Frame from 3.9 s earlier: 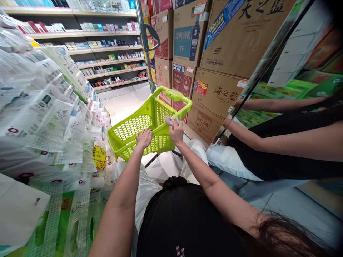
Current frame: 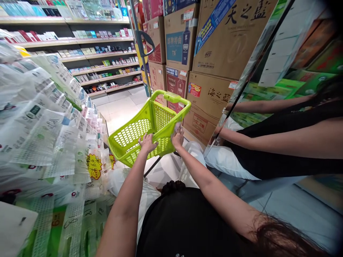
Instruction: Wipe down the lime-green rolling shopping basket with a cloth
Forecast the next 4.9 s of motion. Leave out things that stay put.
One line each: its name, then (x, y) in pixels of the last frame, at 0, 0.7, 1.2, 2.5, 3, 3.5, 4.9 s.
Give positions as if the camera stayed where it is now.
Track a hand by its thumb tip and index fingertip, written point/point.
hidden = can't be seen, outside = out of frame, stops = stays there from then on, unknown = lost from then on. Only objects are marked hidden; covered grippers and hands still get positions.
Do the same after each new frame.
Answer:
small grey-lilac cloth: (177, 128) (177, 126) (176, 126) (176, 127) (174, 129) (169, 138) (171, 136)
left hand: (157, 142)/(154, 135) (157, 143)/(154, 136) (157, 143)/(154, 136) (157, 144)/(155, 136) (157, 143)/(155, 135) (157, 144)/(156, 135) (146, 139)/(146, 143)
right hand: (176, 133)/(177, 128) (175, 131)/(176, 127) (174, 131)/(174, 126) (172, 130)/(172, 125) (172, 132)/(172, 129) (167, 140)/(167, 136) (173, 131)/(172, 132)

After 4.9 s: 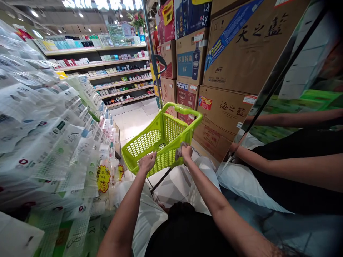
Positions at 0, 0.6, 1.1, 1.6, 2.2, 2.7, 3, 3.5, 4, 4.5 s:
small grey-lilac cloth: (181, 150) (180, 145) (182, 145) (189, 140) (182, 155) (183, 152) (176, 153) (174, 153) (171, 152) (169, 151)
right hand: (184, 145)/(182, 145) (185, 139)/(183, 141) (184, 143)/(183, 141) (191, 142)/(191, 138) (184, 149)/(182, 150) (185, 149)/(182, 151) (179, 150)/(178, 150) (175, 152)/(175, 148) (171, 154)/(170, 148) (171, 155)/(170, 149)

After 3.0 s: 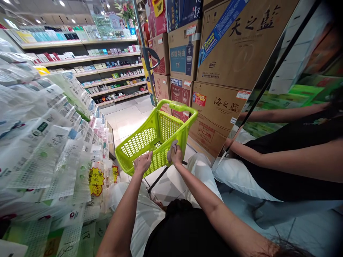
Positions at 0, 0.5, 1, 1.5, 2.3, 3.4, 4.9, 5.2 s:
small grey-lilac cloth: (172, 151) (170, 151) (167, 150) (165, 149) (173, 138) (171, 140) (174, 134) (164, 147)
right hand: (174, 147)/(173, 148) (170, 150)/(170, 146) (166, 152)/(166, 146) (167, 153)/(165, 147) (176, 140)/(175, 136) (171, 144)/(172, 141) (177, 138)/(177, 133) (167, 152)/(167, 145)

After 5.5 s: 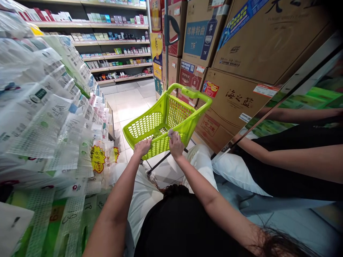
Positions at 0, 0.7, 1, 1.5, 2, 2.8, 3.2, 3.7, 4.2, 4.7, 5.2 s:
small grey-lilac cloth: (171, 133) (171, 134) (177, 132) (176, 134) (182, 139) (193, 125) (188, 138) (170, 140) (187, 127) (193, 120) (188, 121)
right hand: (172, 139)/(173, 133) (171, 138)/(172, 132) (178, 135)/(178, 129) (178, 137)/(178, 132) (186, 136)/(187, 135) (194, 125)/(196, 120) (193, 134)/(191, 132) (173, 139)/(172, 137) (187, 131)/(188, 125) (190, 124)/(191, 120) (189, 126)/(189, 123)

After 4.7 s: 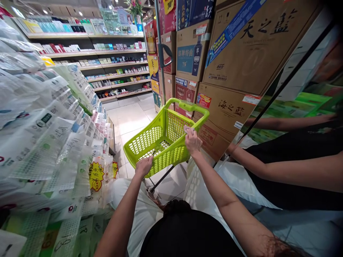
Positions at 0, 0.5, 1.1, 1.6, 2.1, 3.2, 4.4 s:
small grey-lilac cloth: (189, 131) (185, 132) (161, 150) (153, 157) (150, 160) (146, 174) (184, 139)
left hand: (152, 156)/(151, 164) (151, 157)/(151, 164) (146, 160)/(149, 163) (136, 158)/(140, 150) (128, 160)/(131, 151) (129, 158)/(136, 151) (132, 155)/(147, 155)
right hand: (187, 135)/(187, 131) (185, 137)/(185, 134) (165, 155)/(163, 149) (157, 162)/(155, 156) (154, 166)/(152, 160) (151, 178)/(146, 174) (185, 142)/(184, 137)

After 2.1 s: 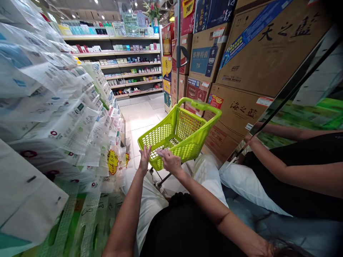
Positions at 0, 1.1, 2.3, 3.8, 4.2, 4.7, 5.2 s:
small grey-lilac cloth: (160, 152) (155, 164) (194, 137) (200, 138) (196, 150) (188, 149) (180, 148)
left hand: (141, 150)/(144, 143) (142, 149)/(148, 143) (145, 145)/(158, 147) (149, 146)/(157, 154) (149, 147)/(158, 155) (158, 152)/(159, 155) (158, 153)/(158, 154)
right hand: (164, 158)/(162, 152) (160, 169)/(156, 165) (194, 139)/(193, 135) (206, 135)/(208, 132) (196, 144)/(194, 141) unknown

